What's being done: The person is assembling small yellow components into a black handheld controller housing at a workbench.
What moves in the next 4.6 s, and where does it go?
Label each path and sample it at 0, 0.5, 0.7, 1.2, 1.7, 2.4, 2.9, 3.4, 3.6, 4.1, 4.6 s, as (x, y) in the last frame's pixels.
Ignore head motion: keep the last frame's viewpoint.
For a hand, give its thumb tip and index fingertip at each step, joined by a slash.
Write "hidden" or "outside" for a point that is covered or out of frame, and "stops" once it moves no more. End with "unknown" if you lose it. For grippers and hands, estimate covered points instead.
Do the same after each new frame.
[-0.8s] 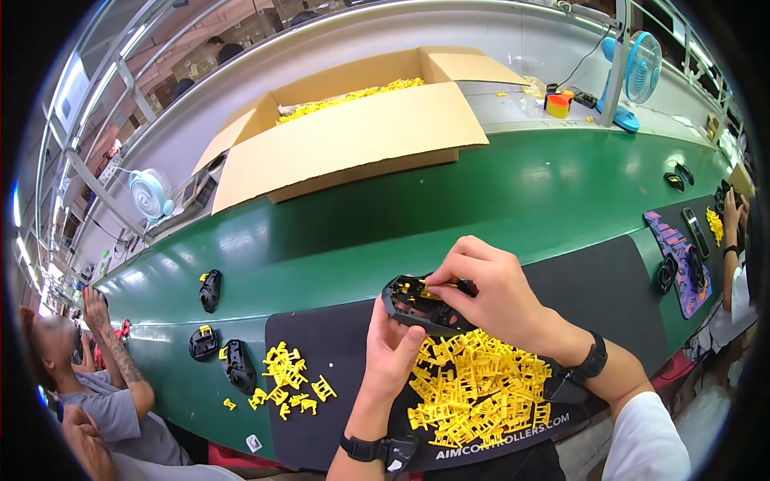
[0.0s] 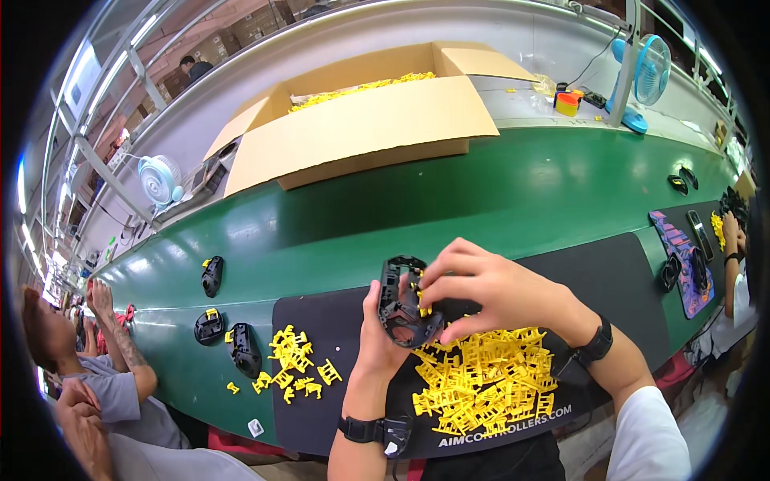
black plastic housing: (407, 302) (409, 315) (403, 304) (370, 256) (368, 255) (341, 259) stops
black plastic housing: (677, 184) (677, 184) (677, 184) (677, 184) (677, 184) (677, 184) (677, 184) (646, 171) (641, 162) (461, 452) (399, 429)
left hand: (373, 279)/(419, 271) (382, 279)/(423, 281) (372, 283)/(416, 279) (389, 270)/(332, 240) (373, 268)/(334, 248) (396, 420)/(395, 422) (410, 433)/(411, 437) (417, 413)/(419, 415) (478, 379)/(474, 356) (474, 424)/(429, 377) (385, 428)/(389, 402)
right hand: (442, 328)/(437, 298) (440, 334)/(435, 328) (438, 326)/(426, 316) (484, 262)/(472, 235) (487, 278)/(481, 261) (643, 179)/(650, 177) (668, 195)/(683, 178) (644, 182)/(654, 170) (628, 177)/(635, 169) (503, 386)/(479, 373) (468, 389)/(475, 369)

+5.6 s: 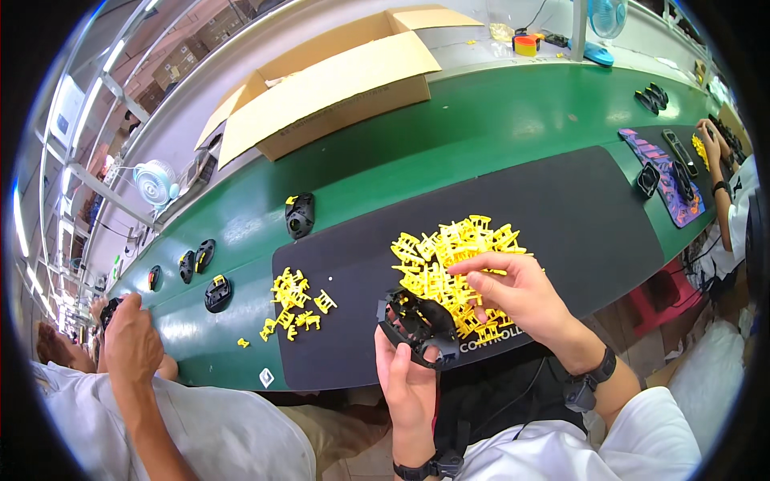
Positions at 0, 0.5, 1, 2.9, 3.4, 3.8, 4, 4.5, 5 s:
black plastic housing: (419, 327) (437, 340) (437, 347) (424, 345) (419, 347) (418, 343) (418, 335) (401, 285) (333, 179)
small yellow button component: (467, 284) (445, 324) (449, 328) (437, 359) (432, 365) (426, 364) (419, 355) (394, 305) (333, 181)
left hand: (398, 344)/(390, 306) (438, 361)/(399, 312) (433, 366)/(402, 314) (389, 343)/(395, 314) (384, 360)/(382, 320) (373, 355)/(380, 318) (365, 341)/(389, 311) (409, 316)/(374, 278) (335, 191)/(317, 182)
right hand: (467, 285)/(452, 275) (459, 322)/(458, 309) (461, 323)/(455, 303) (427, 331)/(427, 347) (417, 338)/(420, 353) (417, 342)/(419, 356) (421, 332)/(420, 340) (445, 282)/(420, 270) (526, 143)/(516, 147)

